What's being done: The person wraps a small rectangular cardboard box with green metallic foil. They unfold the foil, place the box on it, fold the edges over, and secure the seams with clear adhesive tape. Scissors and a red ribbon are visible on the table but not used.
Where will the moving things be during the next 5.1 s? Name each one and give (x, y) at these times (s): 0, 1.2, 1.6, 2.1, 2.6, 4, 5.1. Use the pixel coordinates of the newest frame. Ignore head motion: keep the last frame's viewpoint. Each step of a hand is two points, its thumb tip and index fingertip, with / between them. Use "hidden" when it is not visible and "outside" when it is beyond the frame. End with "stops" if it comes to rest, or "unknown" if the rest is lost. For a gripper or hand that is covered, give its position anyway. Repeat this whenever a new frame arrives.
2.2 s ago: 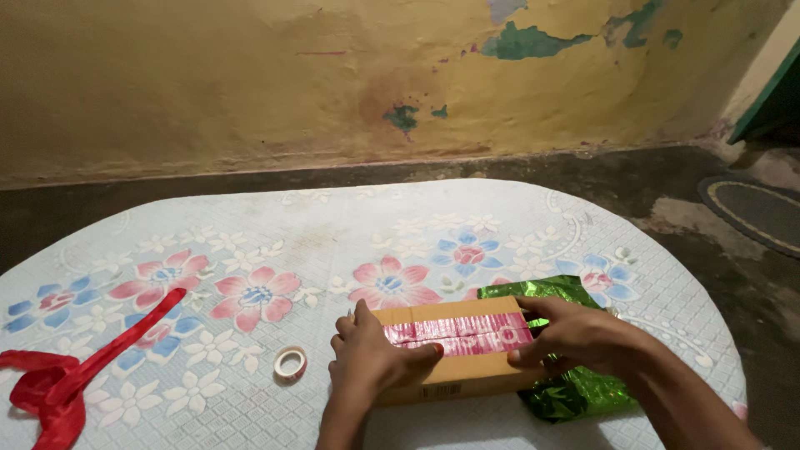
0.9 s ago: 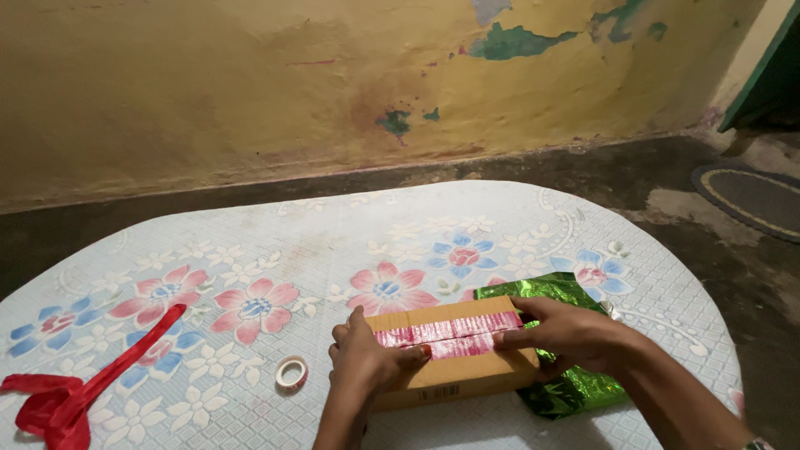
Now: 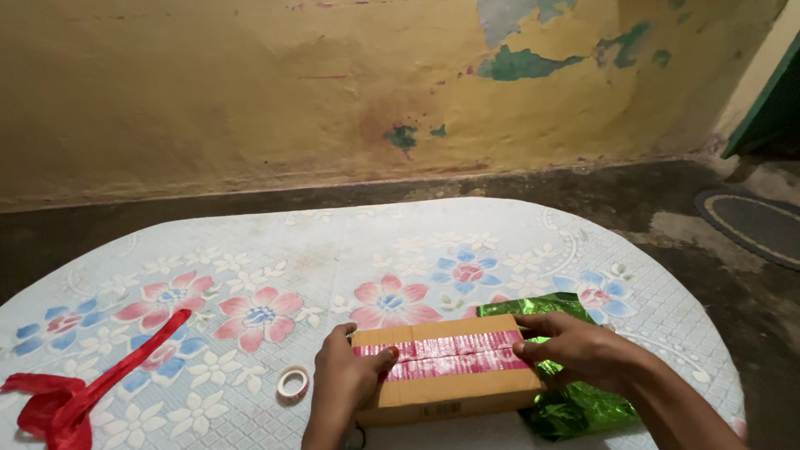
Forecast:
cardboard box with pink tape: (442, 369) (440, 372) (435, 366) (437, 364) (439, 365) (436, 368) (420, 354)
left hand: (395, 351)/(349, 325) (390, 352)/(350, 331) (384, 346)/(350, 328) (385, 345)/(352, 325) (386, 349)/(349, 327) (373, 330)/(339, 328) (400, 417)/(368, 320)
right hand: (511, 343)/(509, 325) (511, 365)/(506, 339) (504, 358)/(497, 331) (504, 340)/(509, 329) (509, 344)/(518, 325) (516, 321)/(510, 348) (515, 306)/(522, 288)

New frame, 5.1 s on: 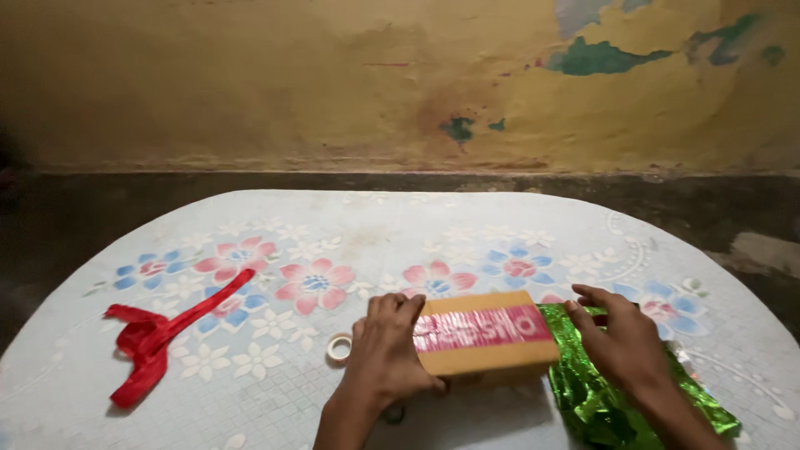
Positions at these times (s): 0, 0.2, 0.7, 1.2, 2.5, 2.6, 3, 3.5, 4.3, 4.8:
cardboard box with pink tape: (469, 337) (396, 305) (254, 319) (269, 334) (264, 346) stops
green and silver foil sheet: (615, 379) (615, 379) (615, 379) (697, 414) (641, 428) (643, 428) (602, 425) (516, 342) (507, 377) (501, 401)
left hand: (443, 395)/(419, 299) (393, 359)/(356, 284) (296, 351)/(215, 322) (302, 355)/(245, 324) (522, 376)/(506, 349) (514, 376)/(508, 352) (500, 346)/(501, 331) (441, 277)/(445, 271) (419, 272)/(425, 292) (475, 324)/(460, 325)
right hand: (570, 305)/(578, 288) (550, 301)/(556, 285) (516, 317)/(521, 306) (564, 359)/(578, 330) (542, 381)/(523, 334) (542, 378)/(527, 337) (558, 343)/(553, 326) (538, 394)/(550, 335) (552, 356)/(565, 333) (526, 368)/(531, 371)

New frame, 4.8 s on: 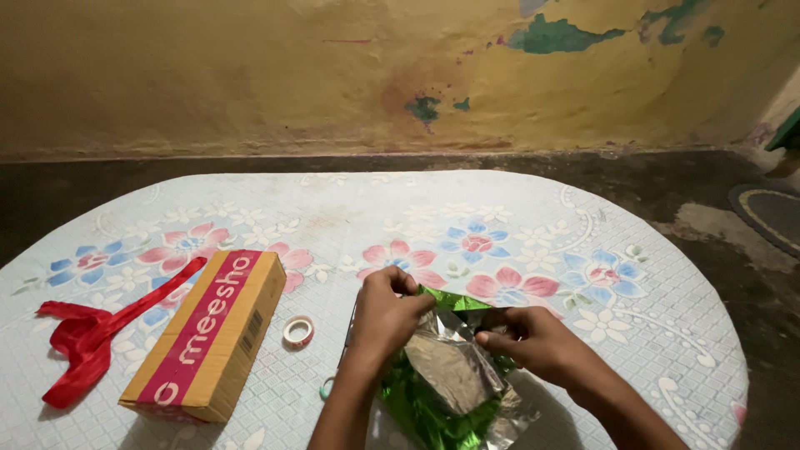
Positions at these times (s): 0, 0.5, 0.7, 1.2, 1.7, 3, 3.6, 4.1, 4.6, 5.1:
green and silver foil sheet: (452, 369) (472, 348) (478, 314) (485, 337) (486, 343) (478, 332) (481, 348) stops
left hand: (429, 298)/(414, 300) (407, 292)/(415, 280) (390, 307)/(413, 300) (387, 320)/(384, 309) (373, 325)/(361, 299) (489, 419)/(453, 304) (490, 390)/(451, 290) (475, 360)/(446, 298) (413, 308)/(366, 250) (272, 355)/(214, 296)
right hand: (480, 337)/(486, 340) (508, 323)/(506, 317) (525, 303)/(537, 295) (577, 308)/(583, 291) (592, 338)/(592, 325) (510, 323)/(512, 292) (509, 357)/(508, 313) (516, 360)/(510, 318) (494, 363)/(484, 318) (462, 382)/(458, 334)

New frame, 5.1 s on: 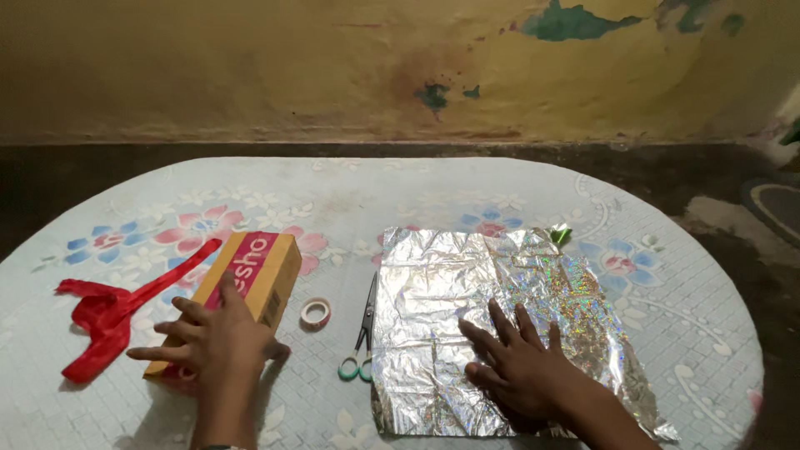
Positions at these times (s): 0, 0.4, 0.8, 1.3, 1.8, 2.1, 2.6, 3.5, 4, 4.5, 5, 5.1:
cardboard box with pink tape: (231, 307) (249, 286) (452, 258) (492, 312) (460, 317) (460, 314) (489, 315) (508, 323) (491, 325) (555, 256) (590, 245) (570, 252)
green and silver foil sheet: (500, 331) (500, 331) (500, 331) (500, 331) (500, 331) (466, 321) (493, 329) (505, 334) (505, 334) (487, 320) (499, 316) (495, 317)
left hand: (281, 340)/(224, 280) (276, 315)/(258, 260) (442, 311)/(435, 238) (450, 363)/(488, 274) (431, 356)/(451, 272) (422, 358)/(449, 271) (437, 353)/(480, 276) (470, 354)/(507, 292) (460, 246)/(441, 264) (438, 337)/(420, 312) (448, 350)/(435, 327) (448, 358)/(444, 317)
right hand: (470, 370)/(466, 324) (459, 379)/(458, 330) (457, 394)/(451, 339) (520, 320)/(522, 325) (535, 316)/(517, 283) (530, 332)/(525, 296) (538, 336)/(539, 294) (585, 278)/(580, 265) (528, 385)/(509, 278) (558, 315)/(590, 249) (590, 293)/(635, 238) (575, 299)/(614, 244)

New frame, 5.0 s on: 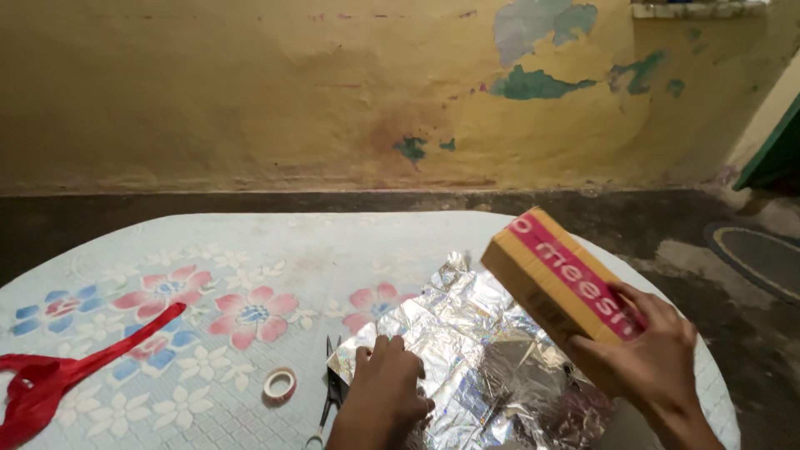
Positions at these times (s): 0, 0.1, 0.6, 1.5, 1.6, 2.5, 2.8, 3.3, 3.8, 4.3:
cardboard box with pink tape: (569, 297) (549, 305) (494, 335) (488, 357) (487, 355) (492, 356) (492, 356) (490, 359) (504, 337) (583, 292)
green and silver foil sheet: (481, 373) (476, 374) (481, 386) (491, 396) (491, 396) (488, 369) (487, 367) (487, 393) (484, 396) (360, 364)
left hand: (428, 411)/(415, 384) (429, 420)/(424, 373) outside/(437, 410) outside/(453, 432) outside/(469, 445) (450, 365)/(449, 367) (468, 351)/(460, 345) (421, 337)/(400, 339) (380, 368)/(365, 364) (301, 294)/(289, 284)
right hand: (572, 346)/(612, 289) (557, 353)/(592, 295) (521, 389)/(525, 317) (533, 404)/(511, 328) (534, 406)/(510, 326) (516, 422)/(510, 375) (537, 410)/(546, 406) (520, 423)/(515, 310) (540, 388)/(553, 291) (586, 341)/(643, 285)

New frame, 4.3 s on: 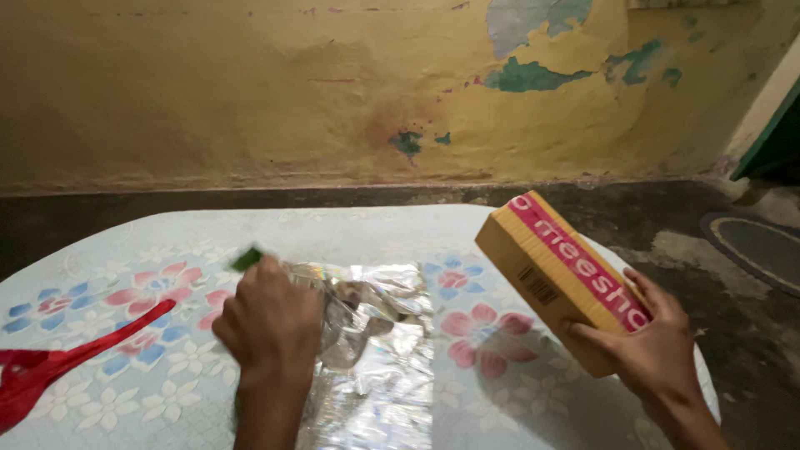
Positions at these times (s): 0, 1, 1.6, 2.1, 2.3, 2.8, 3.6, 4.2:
cardboard box with pink tape: (569, 280) (580, 277) (517, 286) (551, 273) (568, 272) (576, 271) (508, 316) (491, 339)
green and silver foil sheet: (350, 356) (394, 378) (464, 390) (462, 384) (456, 385) (474, 372) (485, 385) (503, 387)
left hand: (290, 288)/(278, 279) (452, 400)/(433, 369) (495, 413)/(469, 372) (477, 323)/(486, 292) (469, 327)/(474, 318) (465, 323)/(501, 291) (433, 363)/(417, 317) (377, 403)/(362, 369)
right hand: (573, 329)/(629, 273) (593, 336)/(646, 274) (539, 346)/(581, 259) (560, 330)/(625, 257) (574, 328)/(643, 266) (576, 327)/(651, 274) (539, 382)/(573, 278) (529, 386)/(538, 287)

